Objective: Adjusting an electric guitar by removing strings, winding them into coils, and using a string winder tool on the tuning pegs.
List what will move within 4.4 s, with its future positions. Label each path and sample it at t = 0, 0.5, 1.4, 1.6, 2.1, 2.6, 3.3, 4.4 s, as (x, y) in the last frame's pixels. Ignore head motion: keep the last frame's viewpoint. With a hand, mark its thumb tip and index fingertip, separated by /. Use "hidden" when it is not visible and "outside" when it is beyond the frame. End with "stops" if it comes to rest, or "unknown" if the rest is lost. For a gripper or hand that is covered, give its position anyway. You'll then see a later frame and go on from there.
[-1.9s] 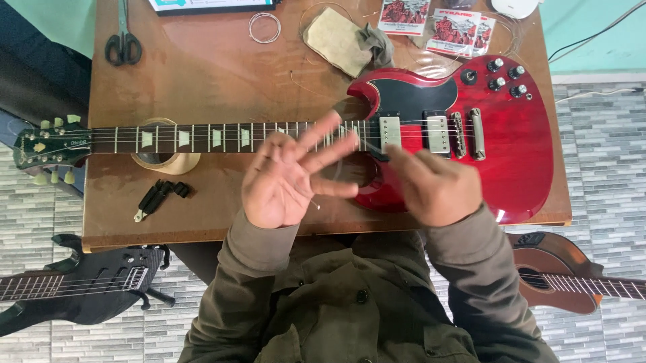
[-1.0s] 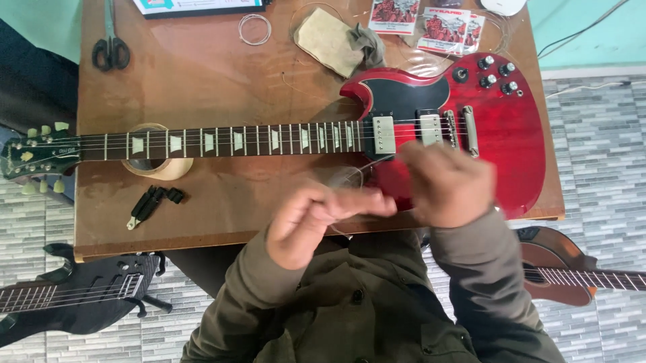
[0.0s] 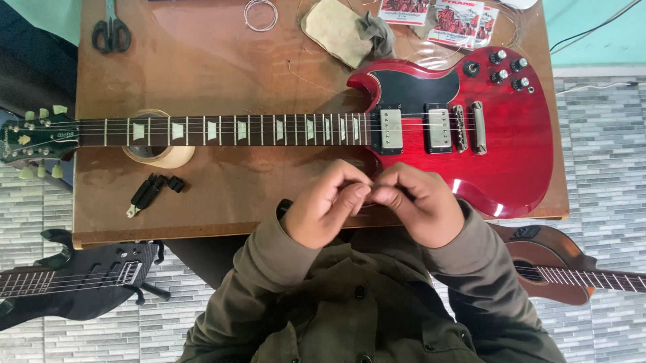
coiled guitar string: (365, 188) (356, 185) (360, 179) (357, 178) (351, 202) (358, 190) (357, 197) (356, 190)
left hand: (361, 188)/(368, 188) (319, 161)/(333, 172) (301, 177)/(310, 197) (312, 160)/(324, 169) (332, 195)/(342, 198) (338, 172)/(339, 172) (359, 188)/(345, 170) (349, 178)/(327, 177)
right hand: (375, 191)/(376, 192) (380, 167)/(366, 174) (380, 170)/(363, 173) (364, 179)/(352, 164) (354, 191)/(363, 221) (379, 174)/(367, 203) (372, 181)/(360, 201) (376, 181)/(361, 199)

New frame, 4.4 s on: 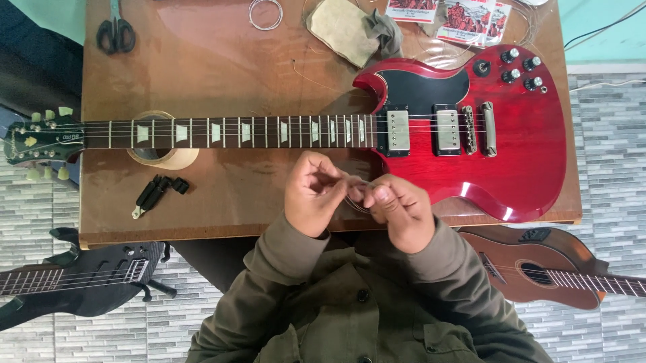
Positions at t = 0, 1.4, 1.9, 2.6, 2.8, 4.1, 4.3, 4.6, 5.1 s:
coiled guitar string: (361, 194) (374, 169) (382, 174) (360, 177) (359, 168) (238, 9) stops
left hand: (354, 181)/(331, 180) (362, 172)/(365, 169) (354, 200)/(358, 212) (340, 176)/(348, 178) (341, 176)/(347, 170) (185, 136)/(200, 134) (186, 139)/(200, 137) (159, 170)/(158, 166) (161, 190)/(143, 177)
right hand: (382, 185)/(367, 202) (408, 153)/(389, 171) (407, 153)/(389, 167) (379, 168)/(364, 177) (387, 156)/(371, 160) outside outside (239, 10)/(249, 8) (214, 128)/(207, 114)

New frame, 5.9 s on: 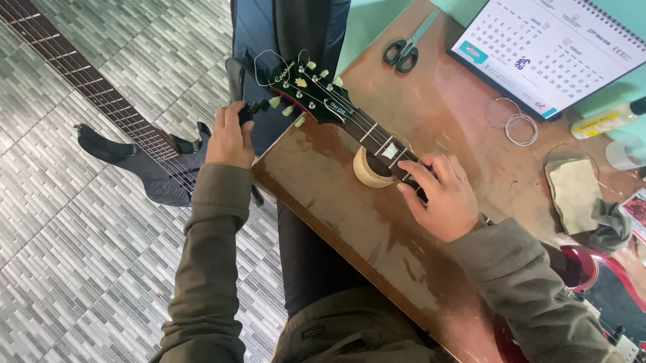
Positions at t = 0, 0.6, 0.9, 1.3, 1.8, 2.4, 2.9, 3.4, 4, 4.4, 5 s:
black string winder: (251, 110) (257, 101) (270, 107) (256, 100) (265, 108) (261, 107) (262, 110) (260, 111) (252, 104) (258, 113) (249, 105)
left hand: (249, 120)/(241, 102) (247, 109)/(244, 101) (266, 128)/(259, 121) (251, 111)/(242, 105) (255, 116)/(254, 120) (254, 118)/(250, 118) (256, 117)/(252, 119) (253, 118)/(252, 119) (244, 101)/(246, 106) (253, 117)/(249, 122) (237, 103)/(245, 111)
right hand: (402, 183)/(399, 165) (403, 181)/(400, 165) (402, 181)/(403, 162) (402, 182)/(401, 162) (399, 181)/(393, 157) (333, 129)/(324, 108) (329, 134)/(320, 104) stops

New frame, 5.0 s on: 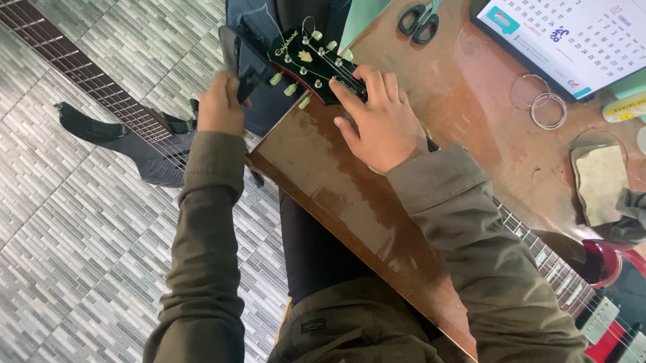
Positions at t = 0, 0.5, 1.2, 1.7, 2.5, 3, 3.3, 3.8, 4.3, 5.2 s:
black string winder: (248, 85) (254, 92) (255, 85) (261, 89) (261, 88) (255, 84) (255, 88) (332, 166) (370, 188) (356, 184)
guitar string with kinked end: (265, 8) (265, 8) (265, 8) (265, 8) (265, 8) (265, 8) (265, 8) (265, 8) (265, 8) (248, 48)
left hand: (235, 84)/(245, 92) (237, 91)/(244, 99) (237, 83)/(243, 86) (242, 91)/(247, 96) (244, 90)/(248, 91) (238, 90)/(240, 90) (234, 85)/(241, 96) (315, 174)/(317, 169) (348, 181)/(354, 175) (242, 39)/(237, 43)
right hand: (342, 122)/(333, 85) (340, 118)/(336, 85) (340, 119)/(336, 87) (340, 118)/(338, 85) (340, 118)/(338, 85) (341, 117)/(338, 84) (341, 118)/(339, 84) (344, 116)/(341, 85) (341, 112)/(339, 84) (288, 59)/(300, 61)

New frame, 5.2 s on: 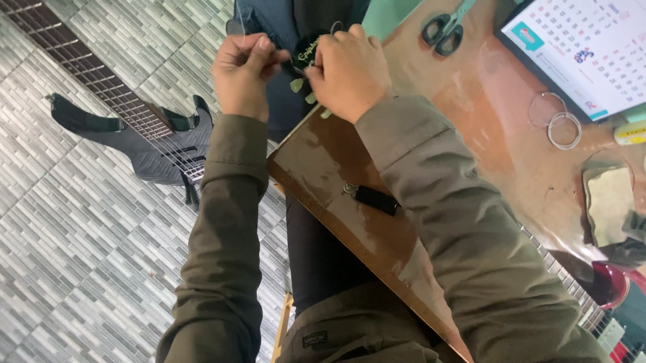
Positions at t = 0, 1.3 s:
guitar string with kinked end: (283, 56) (305, 62)
left hand: (267, 43)/(262, 47) (299, 47)/(296, 48)
right hand: (312, 65)/(324, 68) (392, 85)/(392, 74)

